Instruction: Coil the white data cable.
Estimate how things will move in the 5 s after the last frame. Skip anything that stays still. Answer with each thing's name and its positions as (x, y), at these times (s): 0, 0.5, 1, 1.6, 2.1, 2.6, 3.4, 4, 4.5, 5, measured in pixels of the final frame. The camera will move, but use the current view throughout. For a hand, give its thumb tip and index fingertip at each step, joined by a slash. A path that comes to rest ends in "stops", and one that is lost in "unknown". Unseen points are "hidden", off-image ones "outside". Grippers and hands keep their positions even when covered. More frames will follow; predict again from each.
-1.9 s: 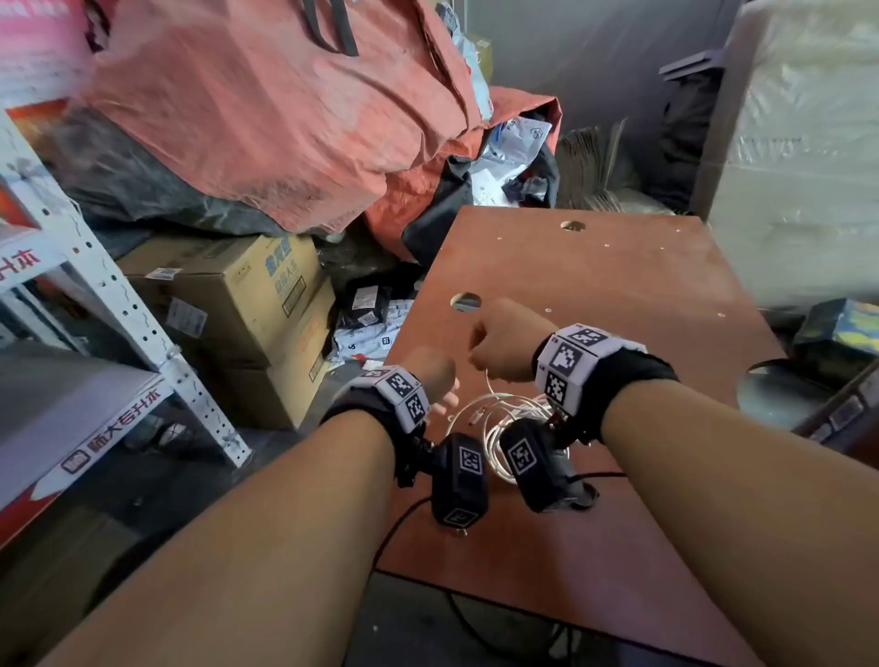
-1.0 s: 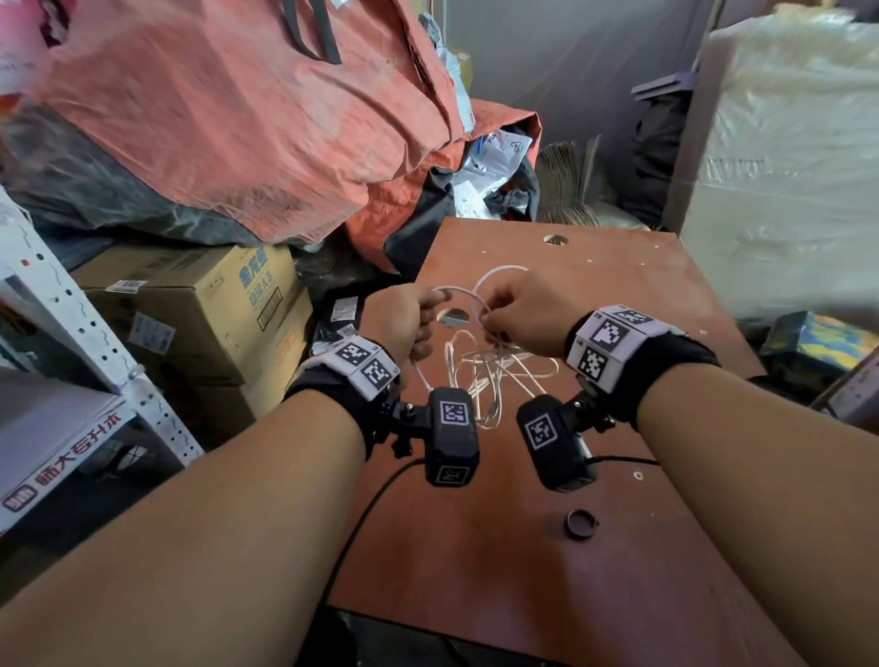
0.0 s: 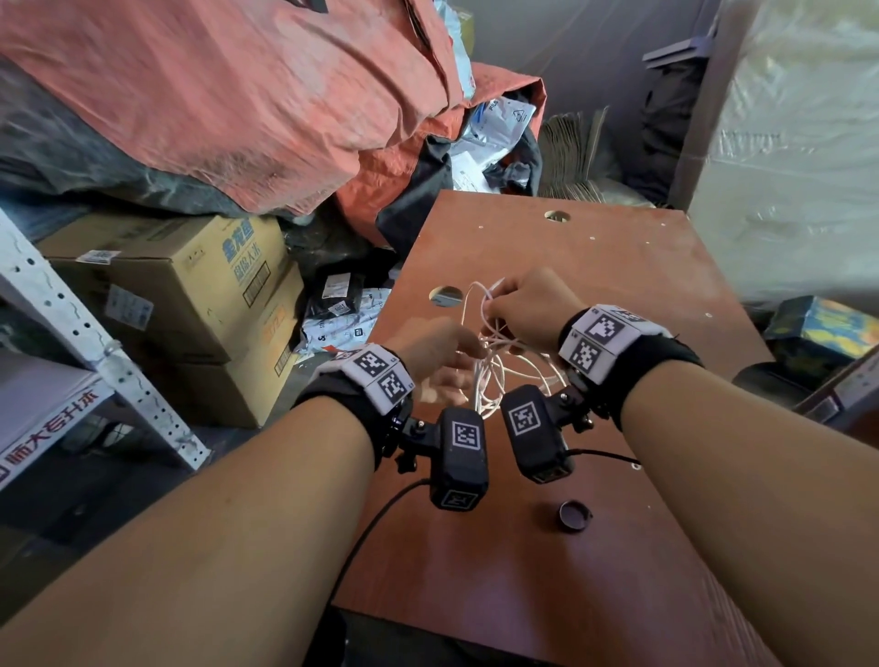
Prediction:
white data cable: (501, 360) (500, 374) (496, 396) (500, 400) (495, 394) (489, 389) (488, 387) (485, 380) (483, 382) (466, 393)
left hand: (483, 363)/(479, 359) (489, 369)/(482, 357) (464, 368)/(473, 348) (472, 386)/(478, 355) (455, 385)/(474, 364) (459, 360)/(468, 364) (466, 316)/(473, 349) (442, 297)/(407, 321) (382, 286)/(399, 314) (425, 321)/(434, 342)
right hand: (492, 311)/(486, 326) (492, 325)/(503, 324) (480, 367)/(490, 365) (483, 364)/(491, 362) (488, 351)/(501, 359) (496, 346)/(512, 356) (499, 344)/(509, 358) (507, 346)/(527, 356) (497, 333)/(511, 364) (494, 348)/(508, 362)

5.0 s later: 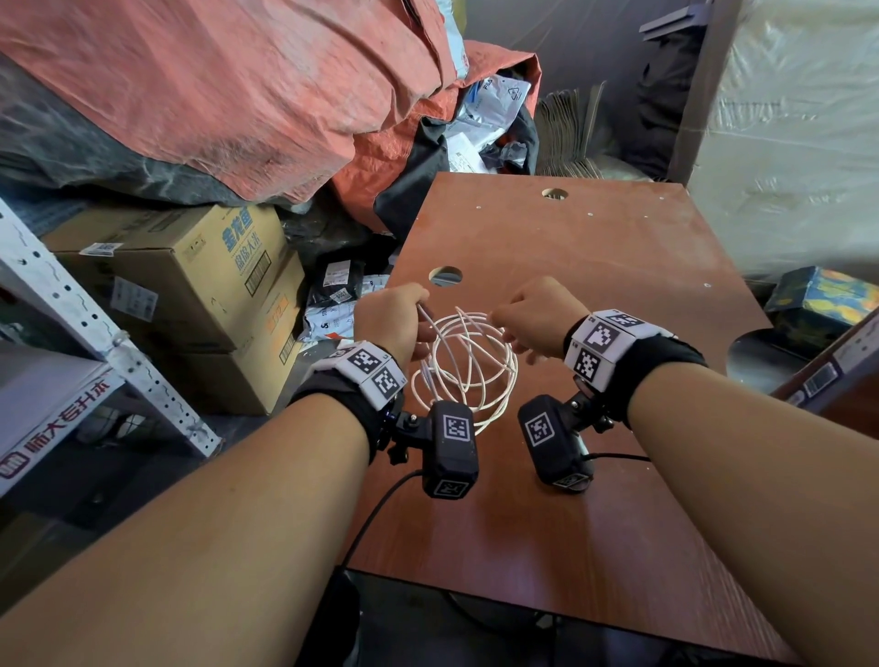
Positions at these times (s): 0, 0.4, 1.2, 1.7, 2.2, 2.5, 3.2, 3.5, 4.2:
white data cable: (467, 364) (462, 363) (467, 342) (467, 336) (466, 346) (456, 351) stops
left hand: (424, 295)/(434, 315) (411, 274)/(422, 278) (427, 243)/(448, 251) (440, 248)/(454, 267) (436, 259)/(448, 273) (408, 260)/(423, 276) (428, 261)/(434, 281) (408, 306)/(411, 297) (412, 287)/(425, 298)
right hand: (493, 320)/(507, 334) (487, 320)/(496, 342) (470, 284)/(465, 279) (485, 271)/(476, 281) (474, 283)/(467, 290) (450, 287)/(444, 291) (467, 291)/(452, 291) (473, 293)/(456, 297) (487, 287)/(481, 291)

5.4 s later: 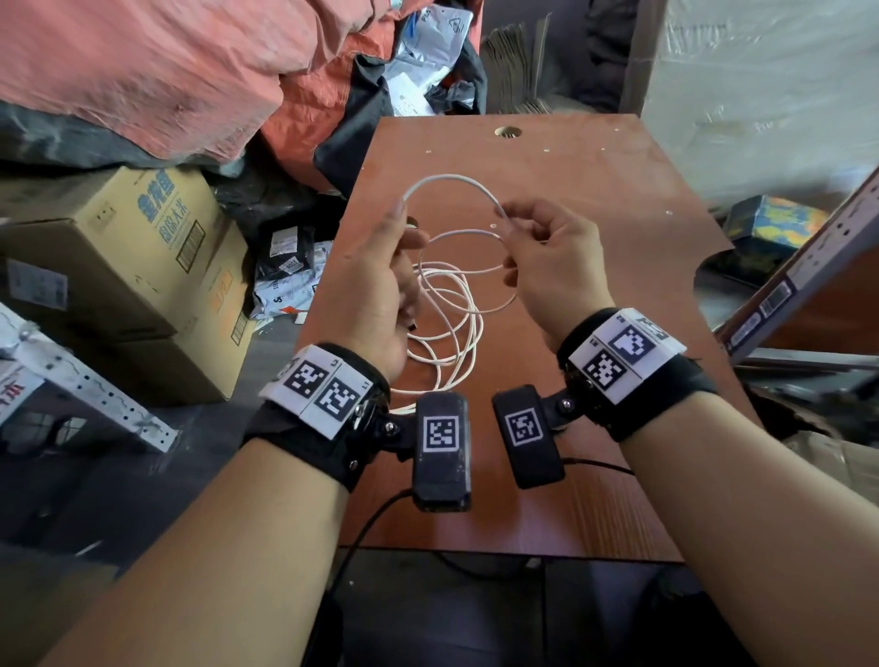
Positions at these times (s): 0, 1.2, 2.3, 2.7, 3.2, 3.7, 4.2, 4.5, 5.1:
white data cable: (448, 305) (433, 306) (428, 316) (434, 319) (424, 317) (428, 320) (438, 315) stops
left hand: (396, 209)/(417, 254) (295, 181)/(346, 157) (353, 172)/(379, 172) (402, 195)/(422, 196) (412, 202)/(416, 237) (436, 284)/(425, 273) (414, 221)/(379, 246) (388, 188)/(367, 234) (394, 184)/(427, 213)
right hand: (503, 221)/(490, 215) (470, 255)/(473, 257) (446, 298)/(456, 310) (433, 259)/(424, 271) (460, 249)/(464, 249) (480, 232)/(475, 241) (473, 226)/(489, 267) (482, 231)/(480, 259) (493, 229)/(497, 259)

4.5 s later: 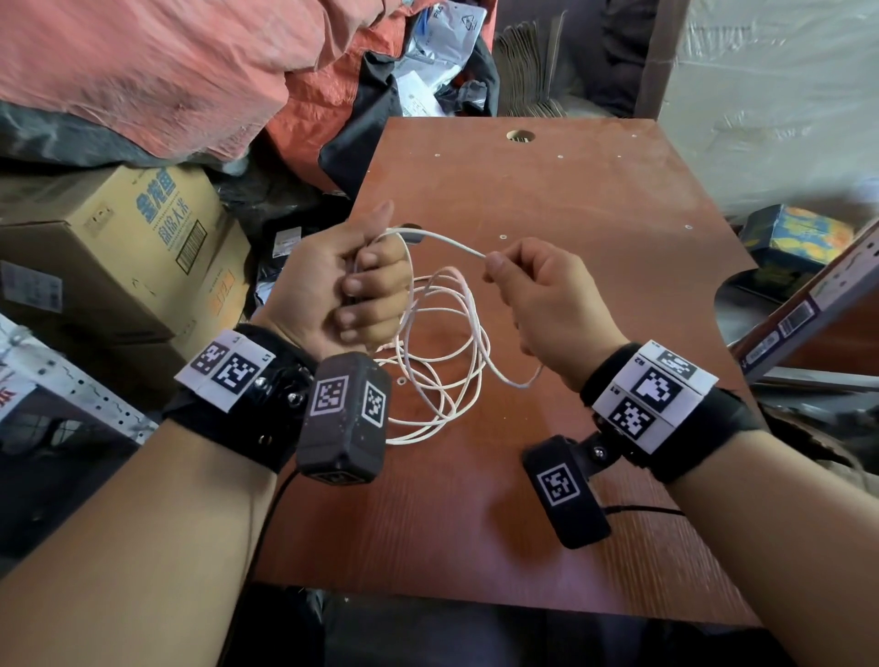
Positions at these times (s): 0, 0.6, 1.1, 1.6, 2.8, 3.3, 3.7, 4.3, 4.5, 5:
white data cable: (439, 344) (437, 343) (431, 340) (425, 343) (433, 370) (432, 351) (432, 349) (430, 360) (429, 352) (435, 377)
left hand: (393, 209)/(369, 262) (399, 206)/(435, 242) (358, 197)/(405, 192) (330, 180)/(372, 190) (431, 253)/(443, 279) (423, 255)/(397, 273) (407, 239)/(358, 273) (371, 202)/(342, 248) (358, 204)/(348, 228) (367, 190)/(428, 184)
right hand: (493, 255)/(490, 285) (504, 252)/(508, 284) (463, 289)/(466, 329) (436, 335)/(462, 369) (455, 327)/(439, 322) (464, 285)/(470, 318) (492, 269)/(487, 281) (459, 294)/(445, 311) (467, 299)/(456, 329) (441, 329)/(451, 364)

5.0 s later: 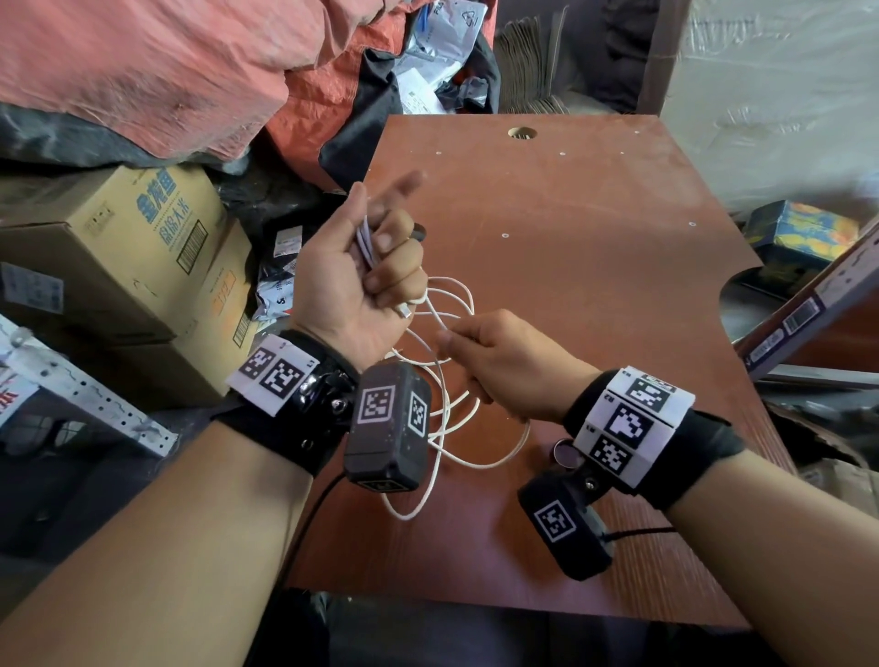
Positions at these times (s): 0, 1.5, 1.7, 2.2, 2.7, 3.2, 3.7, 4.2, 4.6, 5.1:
white data cable: (437, 378) (435, 380) (438, 368) (442, 362) (440, 352) (445, 349) (440, 335) (445, 336) (440, 340) (433, 355)
left hand: (368, 190)/(429, 183) (428, 238)/(453, 281) (437, 238)/(458, 291) (433, 227)/(420, 287) (439, 237)/(448, 279) (427, 258)/(377, 276) (395, 215)/(351, 259) (399, 215)/(358, 259) (366, 192)/(372, 232) (360, 190)/(386, 213)
right hand: (443, 329)/(453, 365) (448, 325)/(453, 329) (473, 293)/(471, 292) (492, 252)/(479, 253) (497, 236)/(510, 264) (496, 247)/(505, 267) (481, 269)/(478, 303) (480, 285)/(478, 309) (467, 305)/(457, 327) (445, 320)/(453, 351)

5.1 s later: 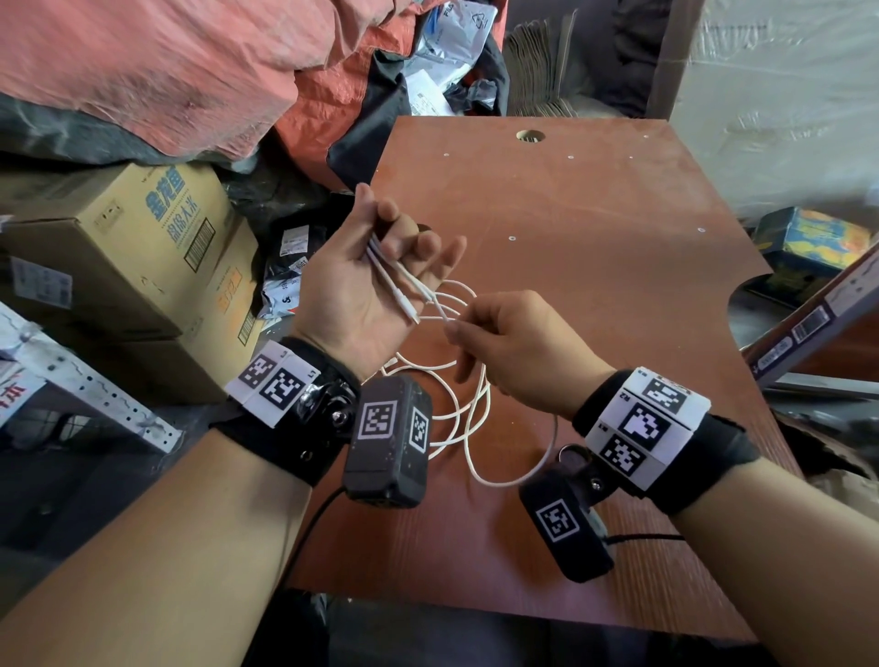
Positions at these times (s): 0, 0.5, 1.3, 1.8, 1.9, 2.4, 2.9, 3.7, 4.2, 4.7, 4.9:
white data cable: (439, 358) (438, 351) (440, 351) (440, 356) (441, 354) (447, 365) (453, 354) (458, 341) (447, 310) (454, 316) (457, 319)
left hand: (370, 191)/(396, 215) (380, 199)/(422, 209) (400, 205)/(449, 212) (421, 218)/(464, 227) (429, 221)/(471, 234) (461, 242)/(484, 277) (442, 242)/(466, 295) (447, 249)/(393, 272) (409, 218)/(356, 265) (437, 236)/(389, 276) (451, 250)/(429, 280)
right hand: (452, 323)/(459, 354) (460, 338)/(456, 359) (452, 338)/(463, 350) (442, 325)/(464, 340) (441, 320)/(469, 335) (457, 324)/(467, 320) (486, 279)/(491, 276) (503, 262)/(503, 272) (492, 263)/(481, 277) (460, 300)/(448, 303) (469, 300)/(468, 320)

